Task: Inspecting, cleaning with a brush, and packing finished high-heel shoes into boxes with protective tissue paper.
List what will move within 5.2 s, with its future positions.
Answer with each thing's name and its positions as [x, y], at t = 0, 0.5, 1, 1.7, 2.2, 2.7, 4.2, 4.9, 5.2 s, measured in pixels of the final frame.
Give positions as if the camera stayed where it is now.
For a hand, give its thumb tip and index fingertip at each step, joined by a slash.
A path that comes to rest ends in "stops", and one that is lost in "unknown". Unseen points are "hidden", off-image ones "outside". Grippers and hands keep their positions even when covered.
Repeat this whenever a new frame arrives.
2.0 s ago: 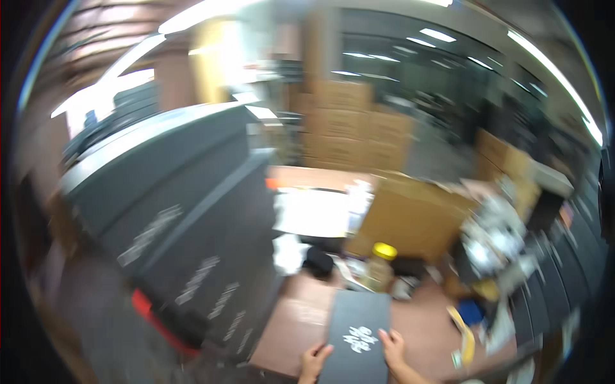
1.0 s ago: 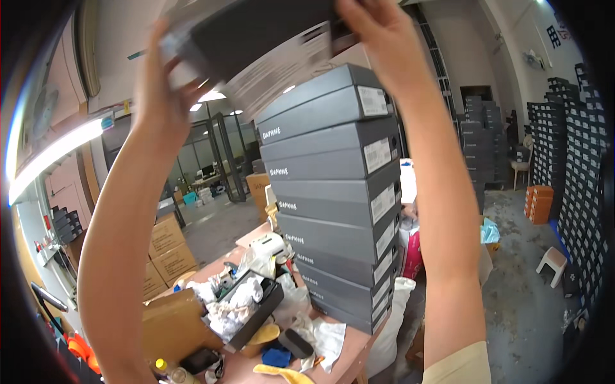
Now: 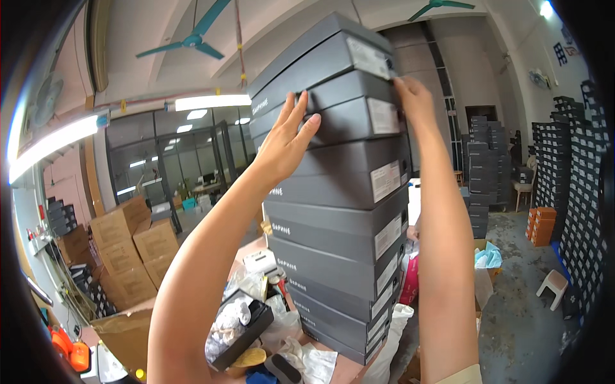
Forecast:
white cleaning cloth: hidden [301, 362] [299, 379] outside [251, 375] [241, 383] outside stops
black oval sponge pad: [283, 370] [283, 370] outside outside stops
blue cloth: [259, 378] [259, 378] [246, 383] [201, 382] stops
left hand: [317, 121]/[304, 94] outside outside outside outside outside outside unknown
right hand: [400, 79]/[404, 78] [308, 379]/[314, 360] outside/[287, 375] outside [279, 374]/[275, 369] outside/[270, 378] [167, 357]/[156, 344] unknown

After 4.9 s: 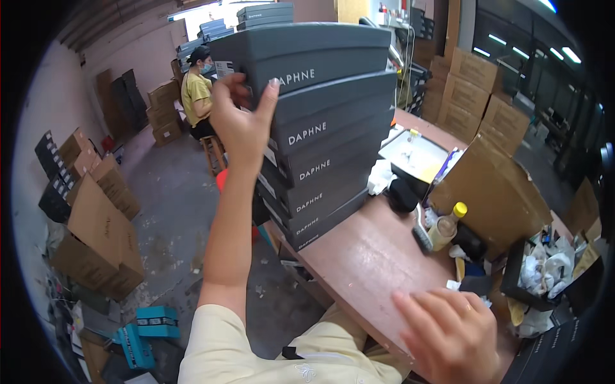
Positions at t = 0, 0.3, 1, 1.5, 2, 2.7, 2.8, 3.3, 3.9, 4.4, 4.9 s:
dark grey shoe box base: [303, 63] [292, 73] [396, 306] [414, 282] [414, 282] [369, 253] [367, 256] [367, 256] [367, 256] [377, 244] [364, 251]
dark grey shoe box lid: [303, 36] [299, 37] [399, 302] [381, 233] [328, 226] [326, 218] stops
cream high-heel shoe with wrapped toe: hidden hidden hidden [421, 269] [405, 289] [452, 265] [460, 286] [433, 300] stops
cream high-heel shoe with jeweled buckle: hidden hidden hidden hidden [367, 291] [367, 291] [367, 291] [367, 291] [403, 243] [406, 293] [401, 308]
white ribbed foam sheet: hidden hidden hidden [406, 274] [406, 274] [406, 274] [391, 237] [351, 204] [323, 222] [366, 247] [366, 247]
translucent plastic toe wrap: hidden hidden hidden hidden hidden hidden hidden [375, 227] [387, 205] [406, 275] [405, 271]
white teardrop shoe pad: hidden hidden hidden hidden hidden hidden [451, 273] [430, 296] stops
left hand: [267, 89]/[234, 82] [330, 105]/[300, 106] [352, 301]/[348, 294] [307, 260]/[312, 246] [281, 245]/[261, 235] [342, 255]/[354, 240] [356, 264]/[370, 249] [312, 238]/[298, 223] [335, 255]/[343, 233] [380, 312]/[378, 282] [395, 318]/[388, 304]
right hand: [406, 324]/[400, 292] [424, 250]/[426, 206] [416, 330]/[416, 326] [380, 283]/[375, 284] [408, 261]/[416, 259] [455, 277]/[478, 252] [462, 306]/[485, 293] [422, 333]/[442, 319] [418, 264]/[408, 255] [388, 328]/[394, 322] [405, 286]/[407, 280]

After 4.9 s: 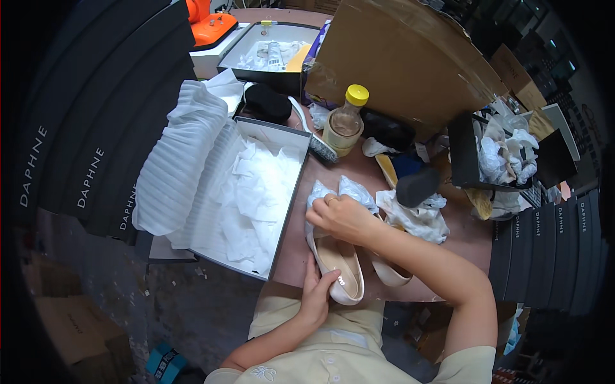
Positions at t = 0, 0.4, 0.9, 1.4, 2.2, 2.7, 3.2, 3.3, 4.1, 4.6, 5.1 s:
cream high-heel shoe with wrapped toe: [382, 252] [382, 252] [382, 252] [382, 252] [382, 252] [382, 252] [382, 252] [382, 252] [382, 252] [366, 237] [379, 238]
cream high-heel shoe with jeweled buckle: [334, 254] [310, 261] [335, 265] [340, 269] [285, 369] [257, 381] [262, 362] [264, 361] [275, 354] [315, 287] [317, 258]
translucent plastic toe wrap: [320, 199] [342, 197] [383, 151] stops
white teardrop shoe pad: hidden hidden [338, 239] [330, 287] [314, 372] outside [276, 376] [276, 375] [306, 356] [303, 271] [317, 237]
left hand: [333, 271]/[318, 248] [291, 282]/[315, 258] [322, 290]/[322, 254] [333, 292]/[325, 255] [318, 355]/[320, 358] [294, 366]/[286, 365] [290, 348]/[287, 349] [291, 349]/[293, 348] [307, 335]/[312, 334] [313, 319]/[300, 279] [316, 300]/[292, 260]
right hand: [328, 222]/[326, 213] [375, 186]/[378, 185] [360, 249]/[364, 228] [341, 250]/[342, 247] [348, 330]/[355, 328] [326, 364]/[332, 355] [318, 342]/[323, 334] [317, 342]/[322, 334] [347, 323]/[349, 311] [390, 265]/[406, 232] [382, 295]/[397, 279]

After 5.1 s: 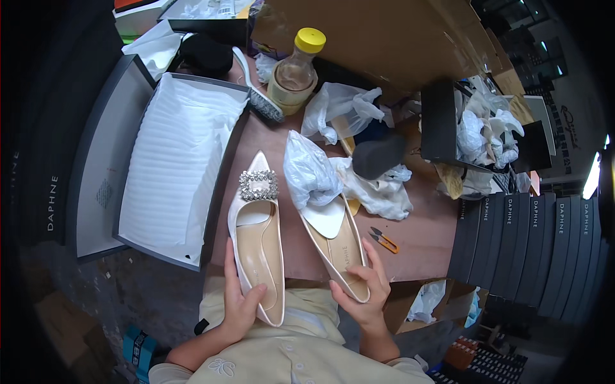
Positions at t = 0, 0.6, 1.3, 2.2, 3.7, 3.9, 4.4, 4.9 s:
cream high-heel shoe with wrapped toe: [329, 221] [337, 218] [330, 223] [361, 210] [365, 238] [365, 243] [362, 248] [358, 242]
cream high-heel shoe with jeweled buckle: [258, 240] [259, 227] [241, 238] [262, 185] [261, 180] stops
white teardrop shoe pad: [254, 217] hidden hidden hidden [235, 252] stops
left hand: [261, 288]/[231, 241] [240, 248]/[270, 248] [237, 267]/[251, 302] [250, 218]/[240, 186] [356, 272]/[350, 214] [361, 247]/[358, 196] [357, 235]/[354, 192] [335, 222]/[344, 196]
right hand: [336, 280]/[352, 264] [370, 267]/[339, 255] [363, 270]/[330, 260] [399, 272]/[374, 259] [368, 281]/[353, 238] [368, 282]/[351, 238] [370, 283]/[350, 243] [376, 266]/[354, 235]

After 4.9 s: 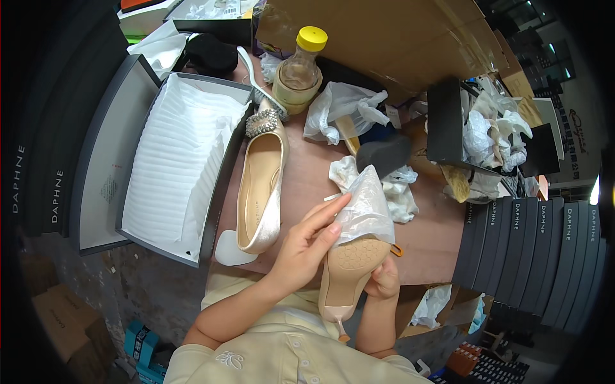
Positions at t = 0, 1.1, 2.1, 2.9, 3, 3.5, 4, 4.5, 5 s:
cream high-heel shoe with wrapped toe: [357, 245] [355, 255] [312, 184] stops
cream high-heel shoe with jeweled buckle: [261, 180] [261, 180] [261, 161] [273, 220] [295, 211] [362, 195] [282, 207] [251, 275] [251, 297]
white teardrop shoe pad: [233, 250] [237, 246] [186, 177] stops
yellow and white fleece insole: [349, 135] [349, 135] [359, 155] [372, 168] [396, 170] [408, 333] [350, 265] [276, 292] [243, 278]
white cleaning cloth: [396, 192] [396, 192] [410, 186] [403, 192] stops
left hand: [336, 223]/[346, 198] [242, 266]/[235, 247] [271, 230]/[251, 203] [251, 268]/[278, 227] [265, 257]/[301, 223] [312, 241]/[362, 208] [239, 283]/[287, 236] [218, 312]/[246, 294] [225, 310]/[244, 294]
right hand: [376, 270]/[357, 238] [375, 285]/[351, 253] [356, 169]/[367, 157] [373, 160]/[369, 156] [411, 159]/[390, 149] [386, 350]/[378, 331] [342, 253]/[342, 244] [291, 297]/[285, 282] [260, 288]/[255, 280]

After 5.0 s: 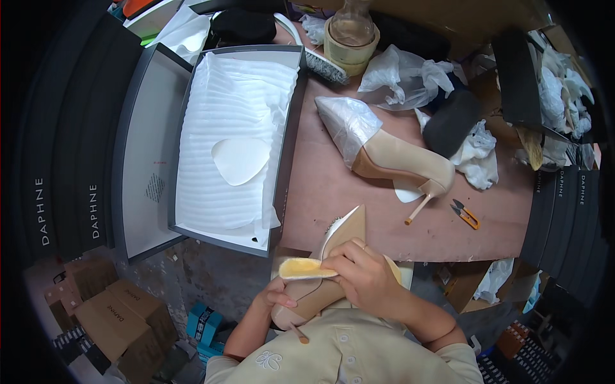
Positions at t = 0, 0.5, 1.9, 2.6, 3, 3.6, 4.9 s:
cream high-heel shoe with jeweled buckle: [322, 278] [318, 270] [321, 233] [325, 229] [324, 234] [316, 248] [315, 252]
yellow and white fleece insole: [317, 269] [350, 225] outside [475, 3] outside [296, 206] [417, 215]
clear bottle with yellow cap: [354, 24] [354, 24] [354, 24] [405, 6] [364, 6] [341, 12] [341, 12]
left hand: [293, 294]/[313, 274] [282, 297]/[314, 286] [286, 271]/[328, 250] [292, 268]/[329, 243] [291, 269]/[331, 250] [281, 276]/[316, 258] [269, 312]/[288, 293]
right hand: [333, 272]/[328, 264] [347, 236]/[349, 225] outside outside/[475, 3] outside [324, 214]/[321, 203] [413, 219]/[419, 207]

